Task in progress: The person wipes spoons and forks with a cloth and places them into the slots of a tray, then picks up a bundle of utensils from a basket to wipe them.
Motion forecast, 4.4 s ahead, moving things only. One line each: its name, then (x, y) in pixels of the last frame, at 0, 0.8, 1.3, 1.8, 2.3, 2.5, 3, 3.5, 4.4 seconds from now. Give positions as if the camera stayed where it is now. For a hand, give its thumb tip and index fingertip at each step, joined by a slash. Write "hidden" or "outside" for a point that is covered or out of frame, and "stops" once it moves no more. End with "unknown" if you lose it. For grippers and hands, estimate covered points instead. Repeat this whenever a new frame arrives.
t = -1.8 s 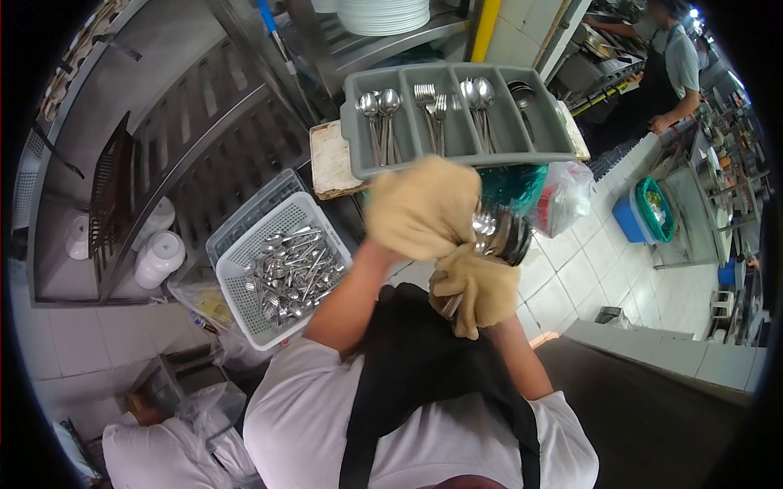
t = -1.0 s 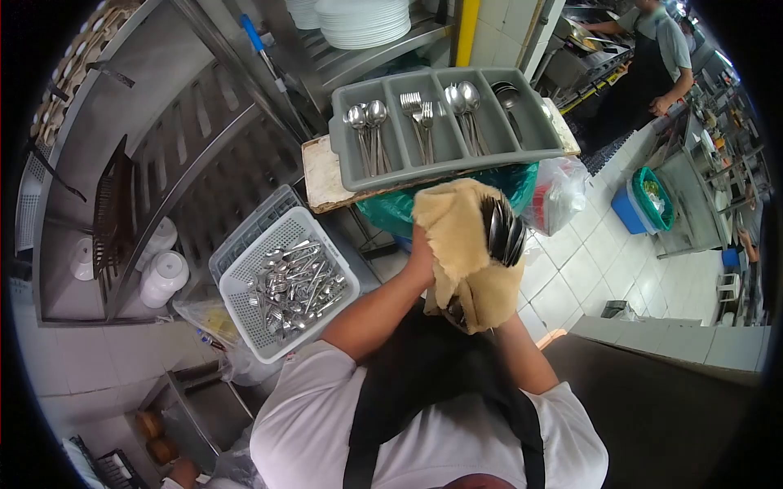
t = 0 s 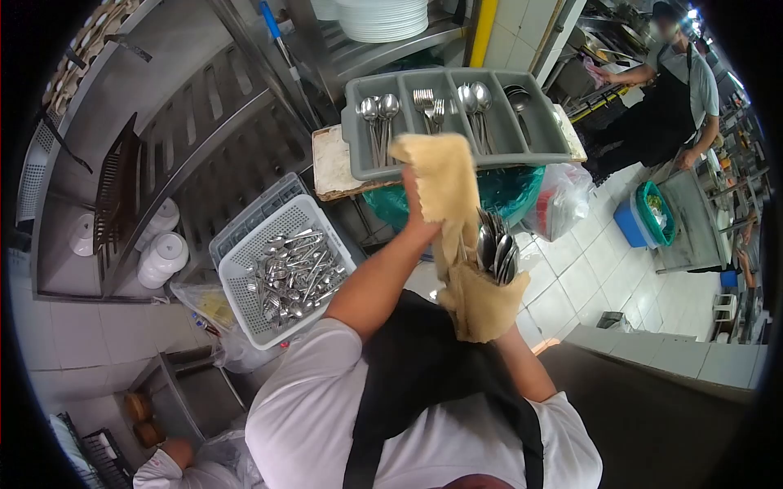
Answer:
tan cloth: (455, 232) (464, 240) (461, 239) (442, 222) (479, 256) (475, 247) (479, 257) (496, 262) (450, 230)
bundle of spoons and forks: (495, 251) (507, 230) (492, 246) (511, 254) (507, 246) (511, 260) (512, 246) (520, 236) (508, 250)
left hand: (438, 168)/(440, 154) (477, 207)/(482, 200) (477, 211)/(480, 200) (403, 149)/(425, 136) (464, 186)/(474, 181) (459, 160)/(465, 155) (474, 204)/(478, 197) (499, 214)/(506, 214) (449, 159)/(452, 146)
right hand: (472, 269)/(475, 253) (482, 253)/(483, 249) (476, 272)/(478, 267) (483, 265)/(490, 253) (482, 261)/(490, 246) (479, 271)/(489, 253) (489, 253)/(502, 241) (493, 258)/(490, 246) (476, 266)/(484, 249)

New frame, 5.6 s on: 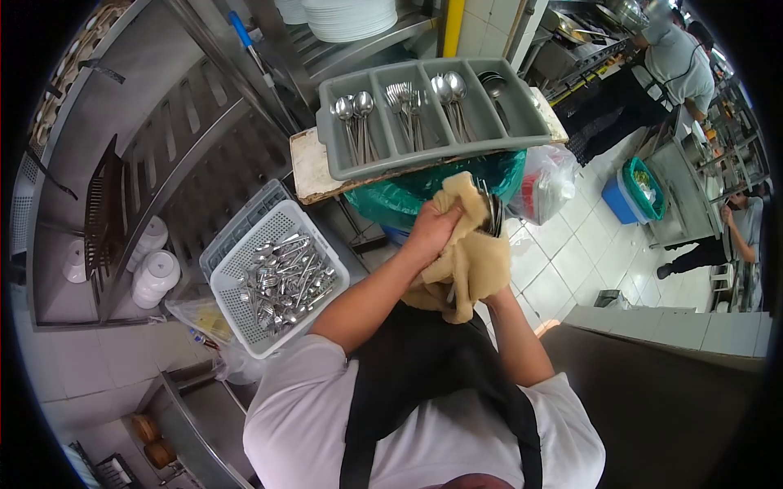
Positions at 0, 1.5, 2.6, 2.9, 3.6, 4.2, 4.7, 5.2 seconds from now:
tan cloth: (467, 254) (434, 242) (428, 218) (430, 232) (429, 240) (424, 250) (424, 249) (424, 221)
bundle of spoons and forks: (489, 214) (454, 198) (467, 221) (455, 210) (453, 211) (442, 218) (454, 217) (445, 235)
steel spoon: hidden hidden (420, 217) (388, 143) (360, 140) stops
left hand: (463, 202)/(469, 199) (406, 189)/(419, 187) (396, 160)/(401, 151) (423, 192)/(422, 180) (362, 174)/(397, 169) (429, 236)/(420, 204) (425, 226)/(419, 206) (416, 171)/(412, 161)
right hand: (463, 255)/(462, 233) (435, 236)/(437, 222) (433, 240)/(437, 229) (430, 230)/(435, 215) (446, 230)/(445, 225) (417, 234)/(423, 236) (433, 243)/(434, 242) (431, 246)/(444, 227)

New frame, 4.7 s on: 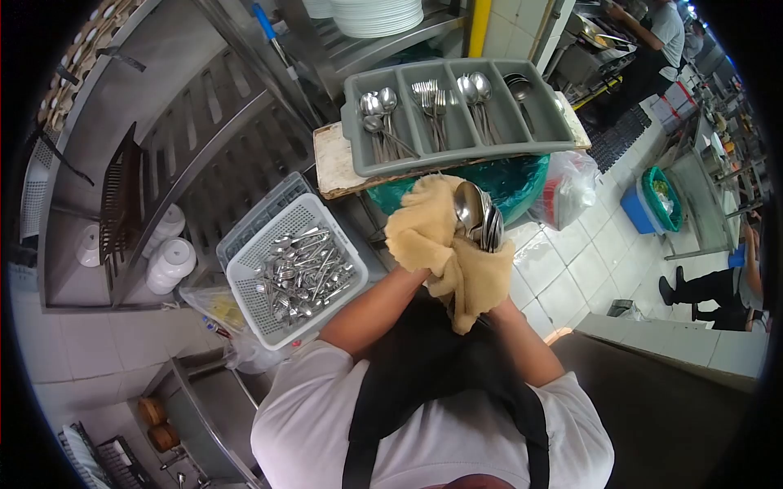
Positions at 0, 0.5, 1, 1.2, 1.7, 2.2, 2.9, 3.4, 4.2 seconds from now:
tan cloth: (447, 251) (449, 223) (457, 241) (448, 234) (469, 246) (457, 242) (471, 247) (505, 233) (510, 291)
bundle of spoons and forks: (478, 220) (469, 238) (484, 228) (484, 242) (498, 229) (509, 232) (494, 228) (542, 215) (509, 264)
steel fork: hidden hidden hidden (456, 227) (440, 154) hidden hidden hidden hidden
steel fork: hidden hidden hidden hidden hidden (465, 195) (434, 146) hidden hidden
left hand: (448, 227)/(443, 206) (442, 172)/(439, 161) (441, 174)/(456, 170) (426, 151)/(428, 148) (468, 185)/(471, 171) (435, 171)/(441, 161) (453, 188)/(468, 184) (507, 157)/(520, 157) (460, 258)/(473, 259)
right hand: (457, 245)/(458, 244) (455, 249)/(469, 229) (462, 243)/(474, 229) (459, 264)/(473, 239) (471, 247)/(475, 232) (483, 259)/(491, 244) (475, 250)/(485, 235) (525, 227)/(520, 230) (514, 276)/(518, 260)

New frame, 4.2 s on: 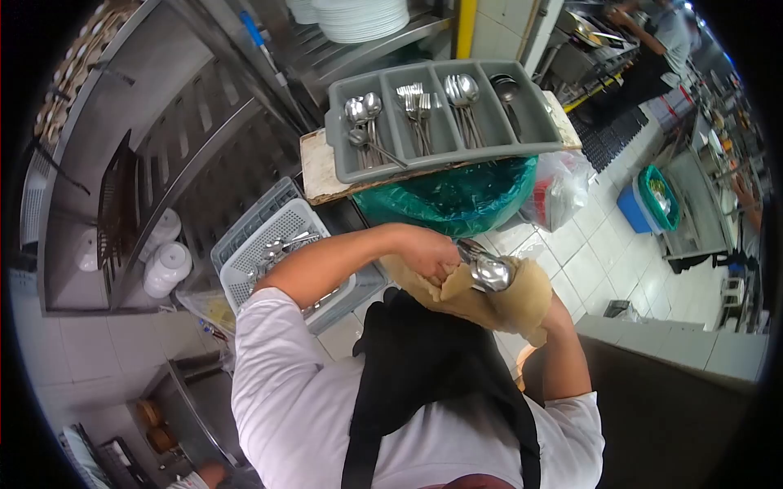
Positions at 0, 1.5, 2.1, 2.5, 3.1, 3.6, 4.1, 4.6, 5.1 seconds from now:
tan cloth: (489, 297) (446, 262) (431, 255) (433, 246) (443, 263) (446, 263) (447, 262) (414, 245) (434, 245)
bundle of spoons and forks: (487, 270) (474, 249) (458, 254) (449, 215) (455, 221) (449, 230) (464, 228) (466, 230) (463, 215)
steel spoon: hidden (438, 247) (420, 236) (381, 154) hidden hidden hidden hidden hidden
steel fork: hidden hidden hidden hidden hidden hidden hidden (421, 201) (377, 136)
left hand: (439, 264)/(453, 265) (409, 215)/(419, 204) (400, 182)/(414, 176) (405, 195)/(418, 193) (418, 212)/(423, 212) (430, 207)/(436, 200) (427, 205)/(437, 194) (385, 187)/(388, 174) (407, 190)/(419, 188)
right hand: (492, 282)/(497, 266) (455, 270)/(467, 270) (432, 255)/(444, 243) (435, 234)/(441, 228) (438, 272)/(434, 252) (432, 259)/(435, 245) (431, 271)/(437, 252) (436, 257)/(444, 240) (438, 245)/(441, 233)

